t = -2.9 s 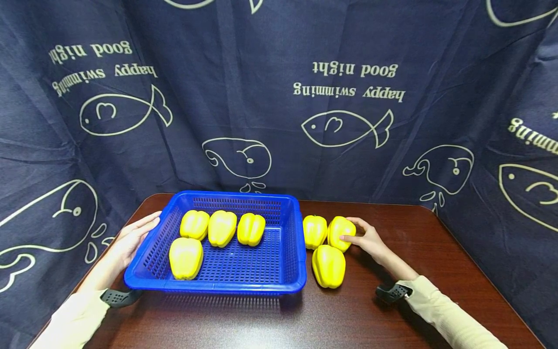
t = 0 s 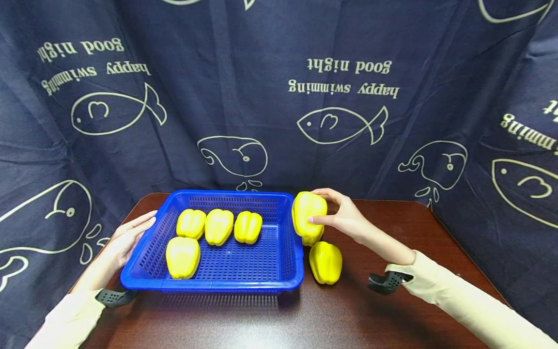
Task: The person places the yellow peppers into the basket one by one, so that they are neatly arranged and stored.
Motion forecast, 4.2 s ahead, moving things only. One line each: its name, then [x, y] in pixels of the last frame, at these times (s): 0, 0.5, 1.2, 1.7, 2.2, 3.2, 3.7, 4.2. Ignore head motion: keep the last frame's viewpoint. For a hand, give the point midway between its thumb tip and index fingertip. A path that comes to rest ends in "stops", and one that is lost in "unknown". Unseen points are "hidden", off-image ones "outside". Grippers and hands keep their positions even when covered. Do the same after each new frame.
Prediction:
yellow bell pepper: [309, 215] [280, 221] [247, 223] [231, 234] [223, 246] [212, 259] stops
right hand: [310, 207] [281, 214] [246, 215] [230, 225] [222, 238] [212, 251] [216, 254] [216, 255]

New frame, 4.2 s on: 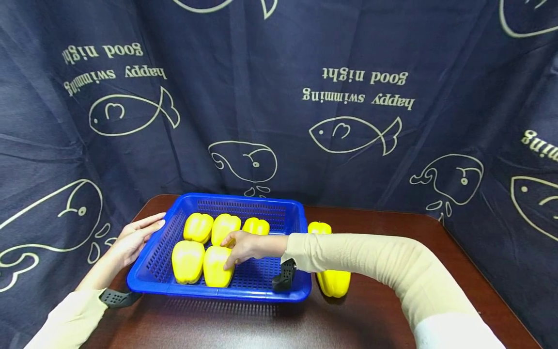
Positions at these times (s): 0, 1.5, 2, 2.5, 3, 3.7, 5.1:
yellow bell pepper: [334, 279] [334, 279] [334, 279] [334, 279] [334, 279] [333, 273] [335, 268]
right hand: [223, 260] [262, 215] [297, 204] [329, 217] [341, 242] [338, 261] [338, 264]

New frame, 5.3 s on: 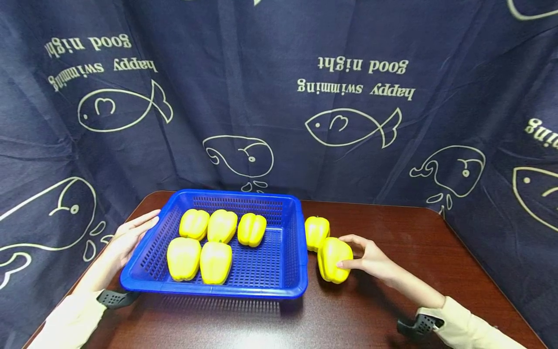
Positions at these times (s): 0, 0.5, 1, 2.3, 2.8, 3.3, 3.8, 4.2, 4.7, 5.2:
yellow bell pepper: [335, 260] [336, 239] [310, 226] [254, 253] [249, 259] stops
right hand: [339, 255] [340, 234] [313, 219] [255, 245] [249, 251] [248, 253] [249, 256] [250, 254] [253, 246] [266, 233]

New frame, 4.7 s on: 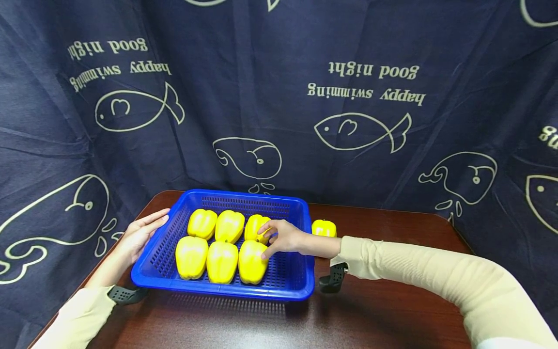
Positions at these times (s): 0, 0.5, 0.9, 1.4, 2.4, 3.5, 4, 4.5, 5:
yellow bell pepper: [323, 231] [323, 231] [323, 231] [323, 231] [323, 231] [325, 237] [327, 234] [332, 222] [333, 213]
right hand: [260, 247] [273, 234] [289, 220] [314, 210] [332, 221] [326, 230] [329, 226] [335, 214] [334, 204]

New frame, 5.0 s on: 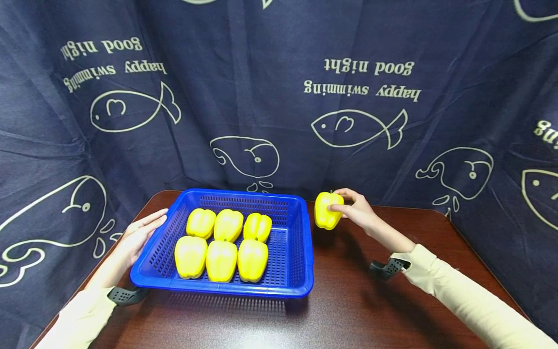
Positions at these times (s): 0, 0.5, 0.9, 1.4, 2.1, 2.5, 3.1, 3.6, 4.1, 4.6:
yellow bell pepper: [329, 210] [318, 201] [298, 197] [266, 199] [231, 205] [220, 212] [213, 221] [211, 223] [211, 223] hidden
right hand: [332, 202] [321, 193] [300, 188] [268, 189] [231, 197] [219, 203] [211, 212] stops

